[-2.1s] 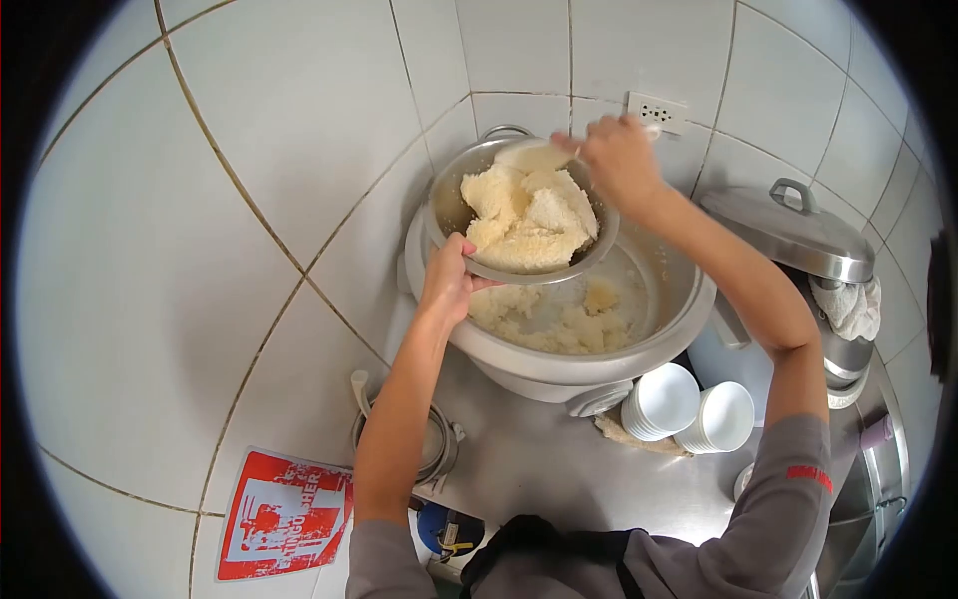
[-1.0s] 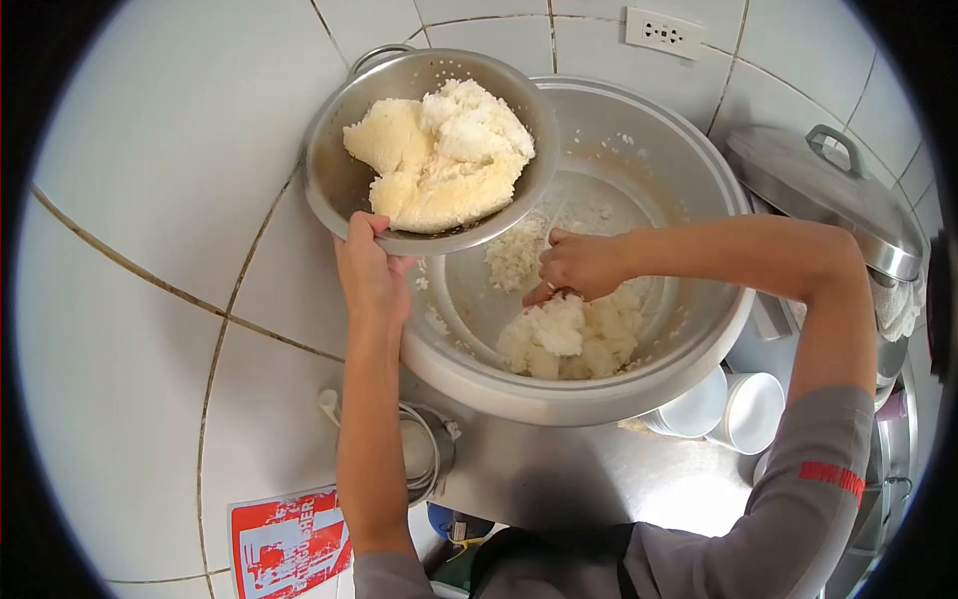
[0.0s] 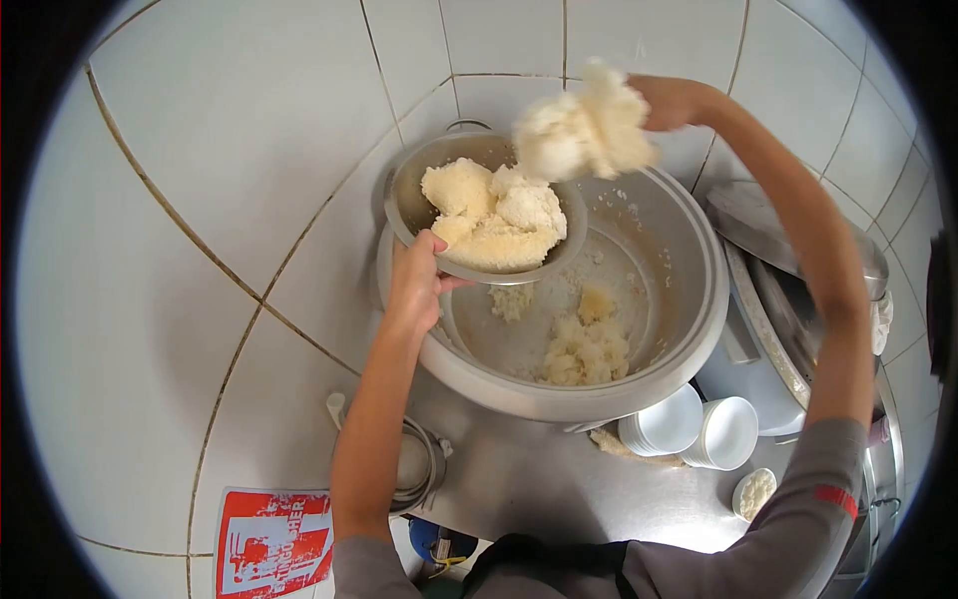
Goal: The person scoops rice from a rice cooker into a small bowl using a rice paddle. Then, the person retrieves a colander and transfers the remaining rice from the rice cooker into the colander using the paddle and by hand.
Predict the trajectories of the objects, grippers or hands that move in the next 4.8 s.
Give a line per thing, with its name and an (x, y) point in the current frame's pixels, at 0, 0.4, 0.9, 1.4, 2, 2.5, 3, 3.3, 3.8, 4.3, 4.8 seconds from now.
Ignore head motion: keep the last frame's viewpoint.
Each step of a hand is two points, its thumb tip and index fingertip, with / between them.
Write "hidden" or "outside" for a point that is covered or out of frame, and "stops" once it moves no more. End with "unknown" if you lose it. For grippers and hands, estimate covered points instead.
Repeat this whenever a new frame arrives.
white plastic rice paddle: (611, 108) (480, 139) (631, 99) (629, 201) (576, 268) (519, 334) (548, 276) (608, 326) (599, 324) (666, 189) (544, 145)
left hand: (442, 237)/(453, 233) (447, 239)/(452, 228) (448, 237)/(459, 230) (432, 231)/(440, 224) (433, 236)/(428, 220) (436, 232)/(444, 231) (435, 234)/(437, 228) (444, 233)/(444, 218) (440, 236)/(437, 223) (444, 232)/(455, 229) (446, 236)/(457, 234)
right hand: (620, 139)/(609, 125) (513, 140)/(494, 121) (680, 103)/(655, 82) (584, 229)/(582, 227) (566, 242)/(559, 236) (530, 322)/(520, 317) (583, 241)/(559, 241) (633, 324)/(617, 324) (622, 332)/(611, 340) (695, 207)/(679, 214) (560, 164)/(556, 158)

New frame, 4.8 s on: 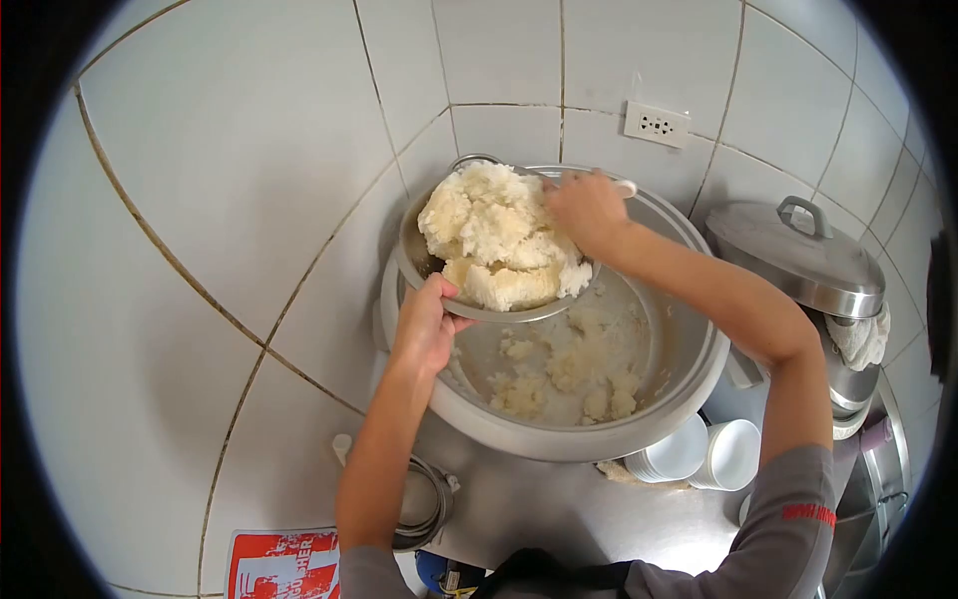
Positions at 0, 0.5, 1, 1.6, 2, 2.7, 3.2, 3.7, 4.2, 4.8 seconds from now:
steel colander: (498, 243) (514, 242) (483, 218) (492, 236) (490, 236) (486, 239) (485, 235) (479, 229) (475, 238) (491, 245)
white plastic rice paddle: (548, 184) (575, 136) (610, 275) (537, 359) (570, 295) (607, 383) (525, 373) (628, 322) (500, 190) (485, 219)
left hand: (453, 281)/(464, 277) (454, 288)/(463, 281) (432, 264)/(444, 259) (437, 265)/(443, 265) (434, 271)/(437, 269) (434, 269)/(437, 273) (435, 268)/(431, 270) (438, 270)/(436, 257) (442, 271)/(453, 267) (448, 275)/(456, 269)
right hand: (564, 203)/(560, 197) (628, 157)/(594, 129) (639, 268)/(622, 270) (556, 339)/(545, 341) (600, 295)/(583, 292) (627, 376)/(622, 377) (549, 383)/(552, 382) (638, 330)/(657, 340) (537, 218)/(519, 181) (554, 230)/(508, 210)

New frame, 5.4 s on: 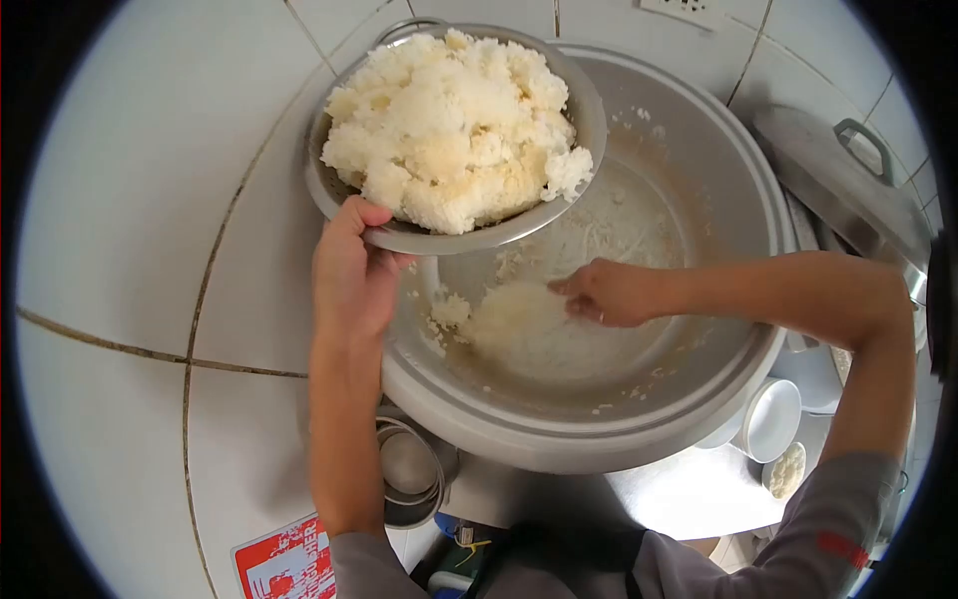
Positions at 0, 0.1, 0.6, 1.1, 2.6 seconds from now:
white plastic rice paddle: (531, 307) (514, 270) (602, 333) (595, 299) (568, 351)
right hand: (578, 305)/(555, 290) (561, 279)/(538, 262) (622, 304)/(596, 311) (620, 249)/(598, 254) (640, 329)/(585, 335)

